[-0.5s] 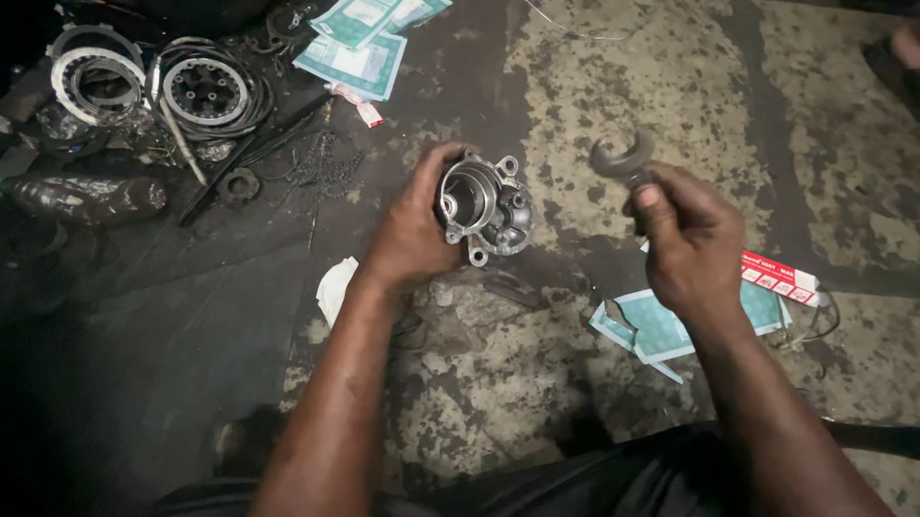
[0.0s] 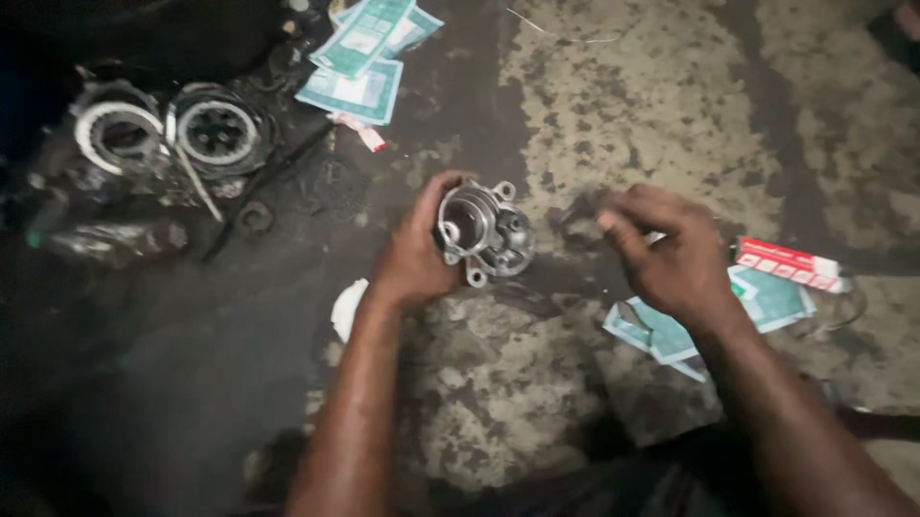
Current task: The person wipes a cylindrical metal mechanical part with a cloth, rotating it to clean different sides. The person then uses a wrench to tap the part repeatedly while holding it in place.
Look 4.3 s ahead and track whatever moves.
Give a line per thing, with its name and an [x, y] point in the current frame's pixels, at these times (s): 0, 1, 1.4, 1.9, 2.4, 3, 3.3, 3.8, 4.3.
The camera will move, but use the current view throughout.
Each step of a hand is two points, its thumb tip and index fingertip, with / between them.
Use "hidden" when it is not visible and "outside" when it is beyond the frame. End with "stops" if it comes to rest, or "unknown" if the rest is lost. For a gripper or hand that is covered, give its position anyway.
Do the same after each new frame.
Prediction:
cylindrical metal mechanical part: [482, 231] [498, 215] [493, 219] [491, 214] [495, 216] [491, 215] [497, 215] [485, 213] [494, 219]
dark open-end wrench: [615, 225] [634, 208] [604, 228] [601, 230] [641, 191] [649, 184] [662, 178] [605, 222] [594, 227]
left hand: [490, 258]/[470, 175] [499, 251]/[494, 163] [503, 264]/[494, 172] [488, 247]/[486, 162] [489, 254]/[485, 169] [492, 258]/[488, 169] [493, 258]/[492, 170] [496, 254]/[483, 164] [501, 255]/[496, 167]
right hand: [610, 215]/[609, 200] [624, 201]/[621, 191] [592, 231]/[596, 210] [594, 229]/[597, 210] [632, 191]/[622, 213] [641, 185]/[629, 184] [638, 200]/[634, 211] [596, 227]/[598, 205] [586, 229]/[591, 210]

